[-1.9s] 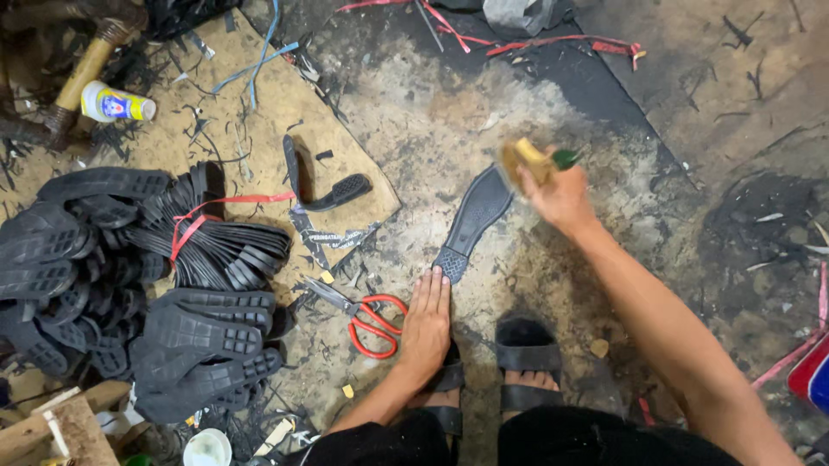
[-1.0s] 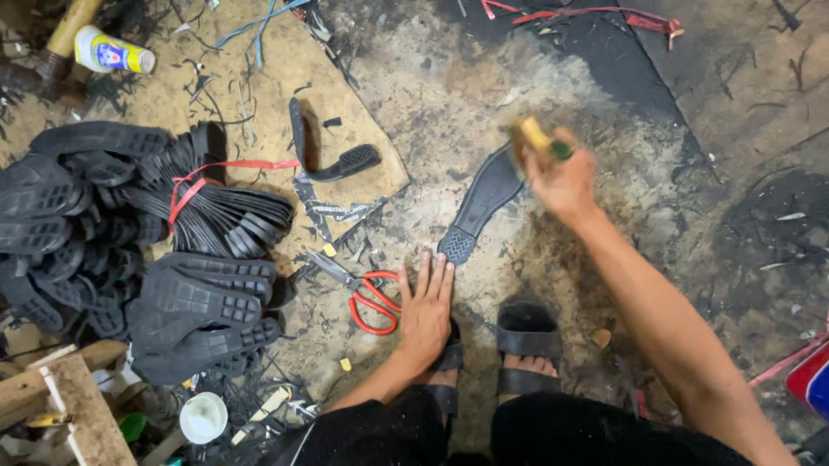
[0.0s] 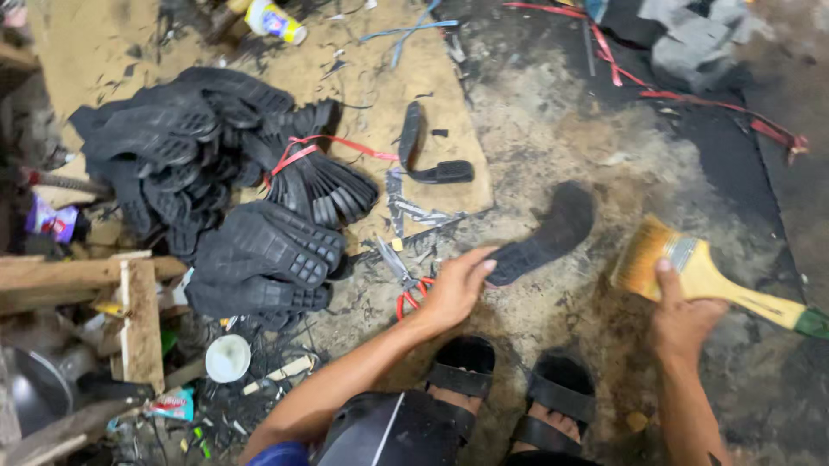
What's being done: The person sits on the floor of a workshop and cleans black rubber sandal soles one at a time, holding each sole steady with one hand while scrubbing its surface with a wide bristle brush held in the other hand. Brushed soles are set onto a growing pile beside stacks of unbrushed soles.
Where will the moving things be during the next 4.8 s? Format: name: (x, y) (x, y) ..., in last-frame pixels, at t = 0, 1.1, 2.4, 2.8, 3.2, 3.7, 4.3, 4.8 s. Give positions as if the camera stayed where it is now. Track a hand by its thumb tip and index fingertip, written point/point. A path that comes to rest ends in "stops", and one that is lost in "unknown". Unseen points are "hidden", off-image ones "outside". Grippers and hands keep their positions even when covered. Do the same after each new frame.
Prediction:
wide bristle brush with green-tipped handle: (697, 272) (684, 294) (637, 190) (643, 185) (658, 167) (698, 271) (678, 277) (632, 194)
black rubber sole: (544, 241) (266, 256) stops
black rubber sole: (420, 171) (492, 132) (579, 240) (582, 238) (580, 235) (572, 248) (567, 240) (559, 237)
left hand: (490, 266)/(497, 248) (494, 144)/(489, 124) (521, 322)/(536, 292) (522, 322)/(537, 292) (522, 321)/(537, 291) (617, 216)/(614, 163) (519, 290)/(522, 255) (510, 304)/(522, 274)
right hand: (663, 263)/(684, 258) (650, 282)/(676, 281) (610, 210)/(619, 190) (617, 213)/(625, 196) (622, 192)/(636, 185) (670, 250)/(677, 251) (644, 266)/(652, 262) (602, 208)/(615, 196)

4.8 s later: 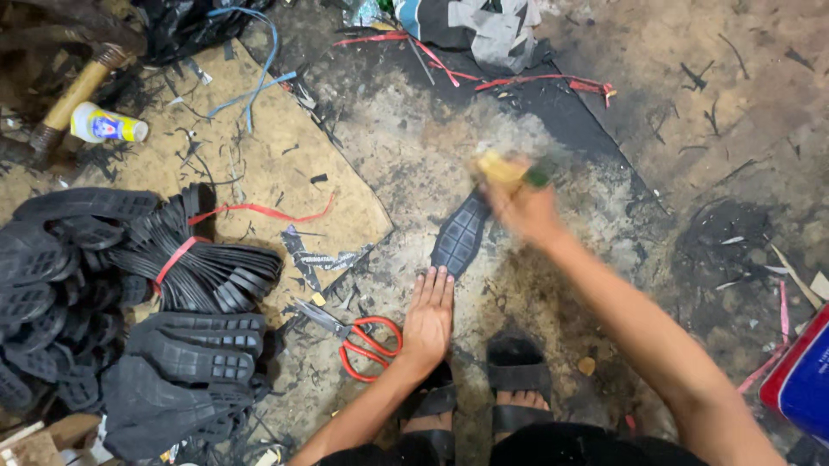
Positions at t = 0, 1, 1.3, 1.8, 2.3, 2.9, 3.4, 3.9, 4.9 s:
wide bristle brush with green-tipped handle: (505, 172) (575, 223) (629, 236) (634, 224) (653, 229) (620, 229) (552, 222) (602, 230) (502, 199)
black rubber sole: (464, 230) (474, 227) (368, 173) (483, 229) (473, 244) (461, 260) (455, 284) (476, 238) (474, 234)
left hand: (448, 307)/(447, 274) (461, 281)/(437, 247) (305, 190)/(331, 164) (456, 286)/(481, 258) (25, 346)/outside (430, 290)/(435, 274) (422, 312)/(431, 293) (433, 295)/(429, 268) (451, 325)/(456, 292)
right hand: (486, 193)/(493, 178) (546, 216)/(550, 216) (601, 222)/(608, 217) (609, 208)/(625, 198) (619, 215)/(630, 204) (587, 218)/(599, 207) (529, 226)/(544, 219) (571, 216)/(575, 219) (497, 214)/(492, 200)

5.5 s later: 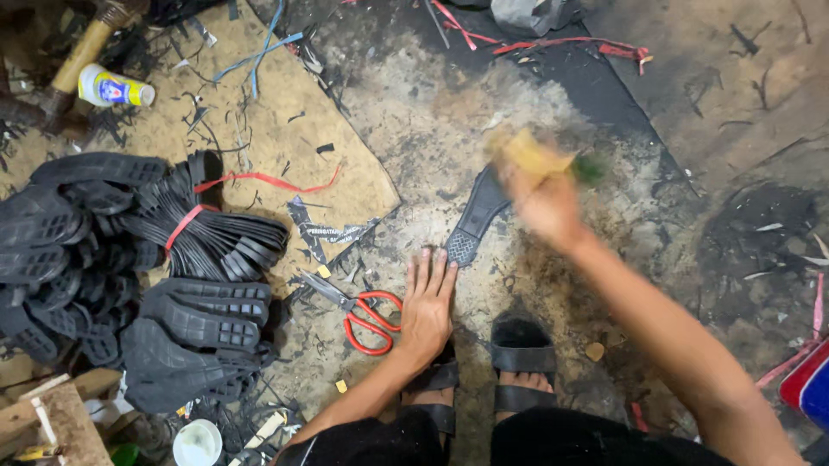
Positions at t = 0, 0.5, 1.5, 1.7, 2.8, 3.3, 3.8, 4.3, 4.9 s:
wide bristle brush with green-tipped handle: (534, 159) (494, 190) (511, 174) (537, 144) (497, 217) (330, 350) stops
red-handled scissors: (351, 306) (351, 306) (351, 306) (351, 306) (351, 306) (352, 287) (379, 235) (228, 239) (208, 237)
black rubber sole: (479, 211) (480, 209) (478, 212) (485, 204) (181, 301) (198, 327) stops
left hand: (445, 299)/(452, 262) (447, 293)/(451, 261) (443, 297)/(449, 264) (445, 297)/(449, 264) (231, 340)/(228, 320) (252, 350)/(232, 334) (181, 273)/(164, 258) (184, 276)/(167, 263) (189, 274)/(172, 261)
right hand: (507, 182)/(507, 166) (512, 172)/(494, 164) (510, 160)/(520, 157) (534, 139)/(541, 124) (476, 233)/(481, 217) (385, 317)/(378, 294) (400, 249)/(404, 230) (223, 223)/(255, 262) (201, 227)/(239, 255)

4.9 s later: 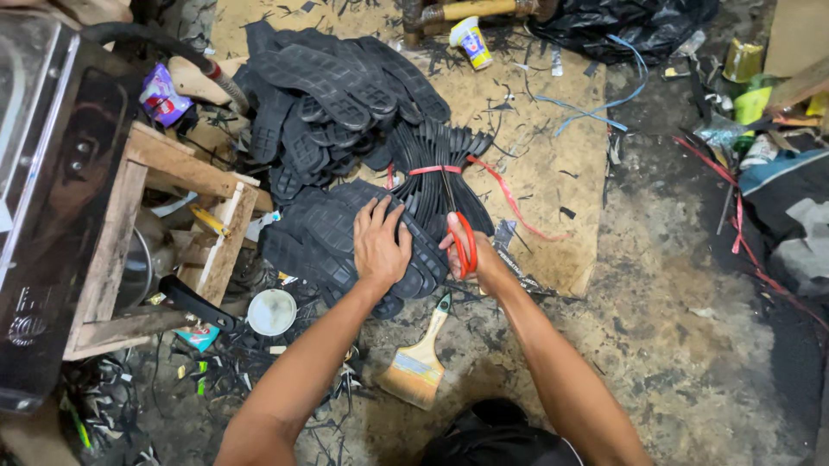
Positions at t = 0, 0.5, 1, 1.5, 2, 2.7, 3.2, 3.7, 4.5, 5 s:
wide bristle brush with green-tipped handle: (418, 360) (418, 360) (415, 355) (415, 360) (427, 370) outside (665, 438) (682, 454) (668, 366) (729, 371)
red-handled scissors: (457, 227) (526, 230) (528, 245) stops
stack of black rubber soles: hidden hidden hidden (408, 152) (420, 149) (533, 249) (529, 251) (511, 258) stops
black rubber sole: hidden hidden hidden hidden hidden hidden hidden (658, 394) (632, 389) (645, 384)
left hand: (403, 227)/(400, 207) (402, 228)/(398, 208) (402, 224)/(395, 200) (422, 142)/(391, 153) (431, 176)/(425, 173) (526, 300)/(528, 257) (534, 316)/(544, 278) (612, 429)/(628, 399) (552, 434)/(584, 409) (554, 433)/(584, 409)
right hand: (456, 214)/(444, 247) (511, 243)/(523, 243) (400, 383)/(420, 346) (405, 388)/(440, 334) (408, 388)/(415, 358) outside (660, 443)/(683, 423) (665, 441)/(678, 430) (645, 378)/(651, 364) (687, 390)/(700, 376)

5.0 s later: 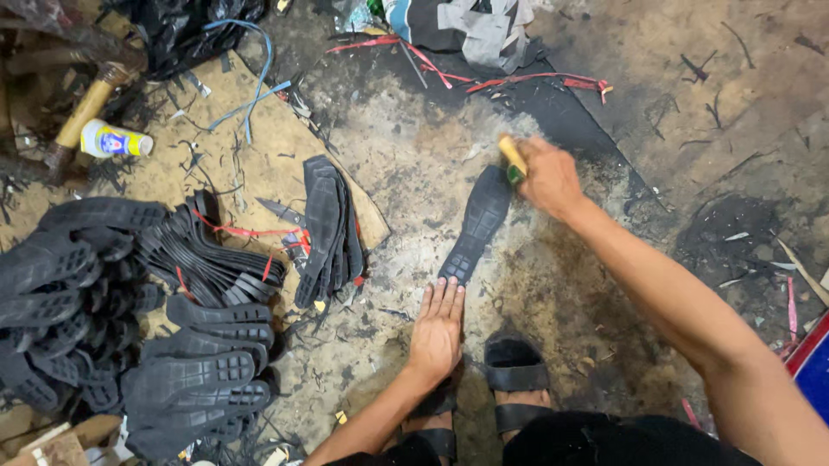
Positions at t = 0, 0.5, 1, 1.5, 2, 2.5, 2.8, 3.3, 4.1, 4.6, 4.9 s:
wide bristle brush with green-tipped handle: (513, 157) (472, 221) (572, 194) (599, 212) (539, 180) (516, 194) (531, 191) (563, 189) (655, 185) (653, 184) (656, 174)
black rubber sole: (478, 224) (475, 224) (476, 226) (480, 247) (476, 250) (475, 250) (473, 254) (481, 248) (80, 276) (362, 171) (108, 296)
left hand: (457, 324)/(458, 286) (455, 324)/(457, 286) (492, 202)/(469, 182) (462, 281)/(443, 251) (452, 330)/(459, 298) (454, 333)/(459, 298) (453, 335)/(460, 299) (463, 306)/(457, 285) (265, 257)/(203, 252) (373, 200)/(370, 185) (303, 288)/(255, 274)
right hand: (501, 200)/(500, 181) (483, 219)/(476, 207) (538, 180)/(549, 182) (565, 193)/(578, 189) (511, 207)/(516, 199) (504, 222)/(506, 214) (498, 220)/(493, 202) (552, 179)/(547, 170) (614, 171)/(631, 160) (615, 172)/(638, 155) (618, 163)/(634, 149)

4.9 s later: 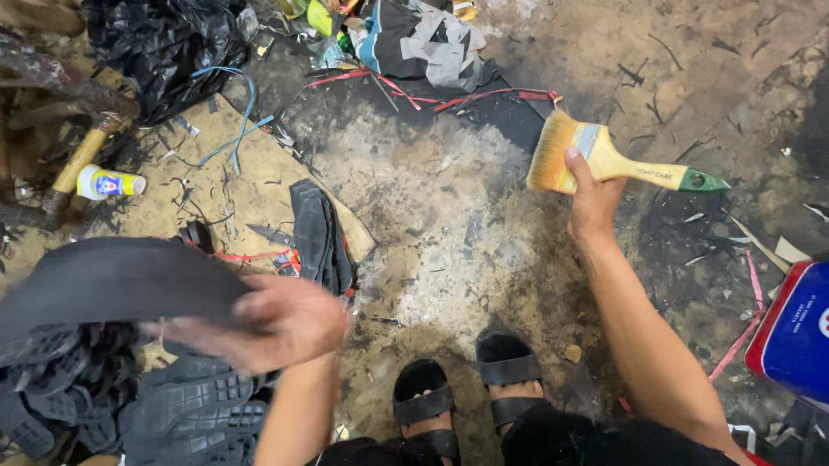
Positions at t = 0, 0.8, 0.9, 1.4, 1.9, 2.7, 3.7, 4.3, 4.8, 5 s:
wide bristle brush with green-tipped handle: (606, 160) (443, 273) (452, 244) (511, 187) (478, 235) (461, 223) (492, 173) (529, 195) (531, 186) (525, 188)
black rubber sole: (123, 285) (447, 259) (441, 275) (447, 284) (451, 252) (452, 249) (456, 247) (449, 234) (226, 270) (183, 394)
left hand: (296, 277)/(252, 261) (433, 303)/(434, 288) (430, 306)/(432, 292) (435, 299)/(443, 280) (452, 323)/(445, 293) (456, 339)/(454, 306) (453, 342)/(446, 311) (450, 298)/(443, 270) (248, 345)/(247, 325) (281, 365)/(278, 347)
right hand: (572, 154)/(585, 142) (449, 262)/(444, 244) (450, 254)/(444, 240) (484, 189)/(497, 183) (462, 246)/(464, 233) (458, 227)/(459, 219) (475, 189)/(484, 179) (499, 193)/(510, 192) (503, 190)/(527, 175) (497, 194)/(520, 176)

